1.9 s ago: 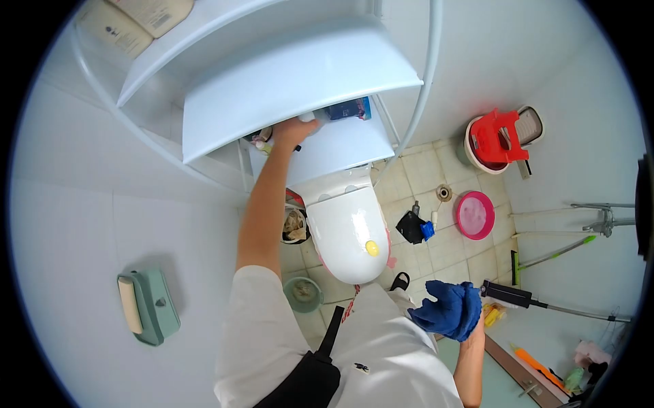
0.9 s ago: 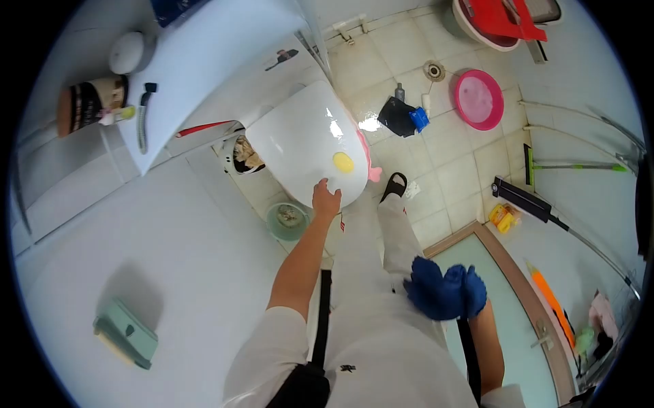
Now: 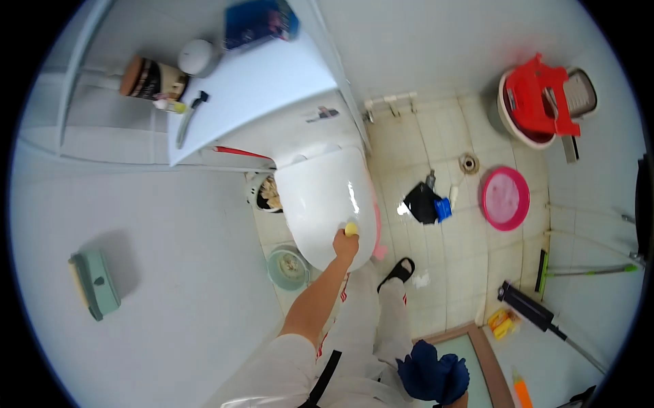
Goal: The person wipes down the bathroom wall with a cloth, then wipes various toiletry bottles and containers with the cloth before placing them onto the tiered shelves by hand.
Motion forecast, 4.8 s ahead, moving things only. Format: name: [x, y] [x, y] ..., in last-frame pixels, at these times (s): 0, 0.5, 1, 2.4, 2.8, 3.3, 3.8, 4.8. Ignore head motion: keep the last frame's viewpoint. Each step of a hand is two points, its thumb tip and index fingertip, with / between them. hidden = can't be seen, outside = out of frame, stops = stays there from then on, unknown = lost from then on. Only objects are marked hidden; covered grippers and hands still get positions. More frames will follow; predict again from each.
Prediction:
blue cloth: [432, 374] [421, 403] outside [410, 263] [414, 260] [342, 286] [256, 307] [366, 259]
yellow oval soap: [350, 230] [244, 68] [251, 60] stops
bright blue plastic packet: [442, 209] [442, 209] [442, 209] [443, 200] [454, 205] [373, 167] [318, 173] [271, 56]
left hand: [354, 232]/[349, 229] [249, 78]/[247, 81] [240, 103]/[232, 98] [429, 244]/[423, 242] [433, 244]/[426, 237] [380, 273]/[375, 246] [307, 304]/[309, 275] [391, 258]/[386, 242]
right hand: [453, 356]/[440, 363] [467, 375]/[446, 376] [483, 407]/[466, 398] [441, 210]/[449, 200] [461, 209]/[457, 202] [381, 163]/[380, 150] [320, 165]/[323, 156] [440, 244]/[445, 235]

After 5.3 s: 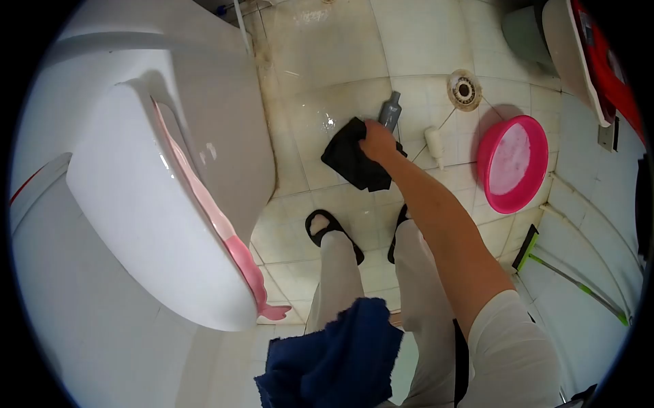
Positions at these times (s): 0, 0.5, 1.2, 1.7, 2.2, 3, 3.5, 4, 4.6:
blue cloth: [332, 362] hidden hidden hidden [112, 364] [127, 308] stops
black plastic bag: [355, 156] [575, 246] hidden hidden hidden hidden hidden hidden hidden

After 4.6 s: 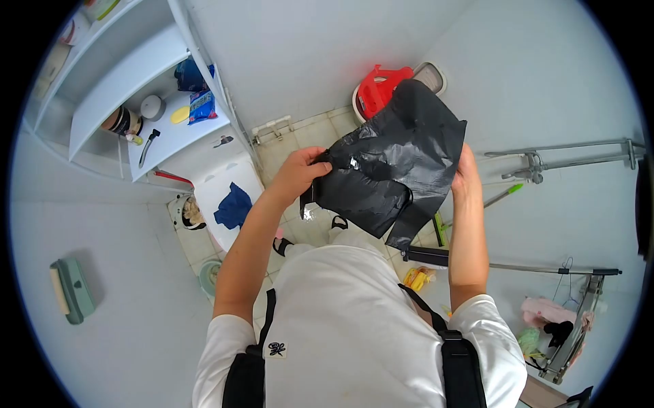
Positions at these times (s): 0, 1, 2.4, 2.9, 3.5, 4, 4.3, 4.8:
black plastic bag: [393, 163] [395, 157] [182, 175] [181, 167] [159, 93] [176, 99] stops
left hand: [331, 166]/[334, 161] [391, 169]/[372, 142] [177, 190]/[179, 187] [144, 201]/[145, 191] [189, 268]/[195, 262] [245, 252]/[247, 252] [293, 215]/[291, 214] [312, 181]/[305, 177]
right hand: [447, 133]/[436, 128] [408, 133]/[408, 123] [191, 179]/[185, 150] [179, 162]/[187, 155] [158, 115]/[165, 100] [327, 218]/[330, 211] [340, 199]/[343, 195] [335, 188]/[338, 188]

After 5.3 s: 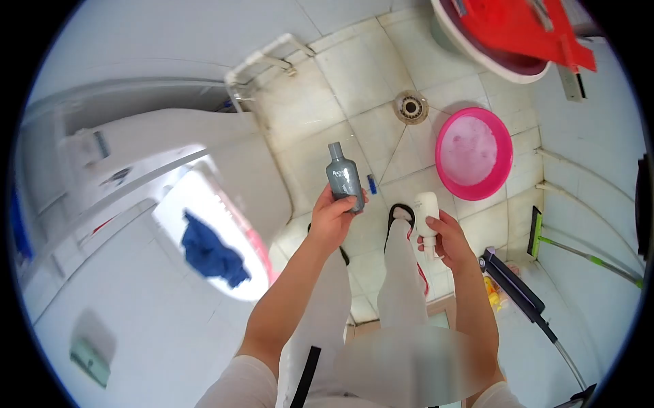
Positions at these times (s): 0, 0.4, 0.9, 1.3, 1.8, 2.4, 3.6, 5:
small blue lighter: [372, 185] [372, 185] [372, 185] [372, 185] [372, 185] [372, 185] [372, 185] [34, 277]

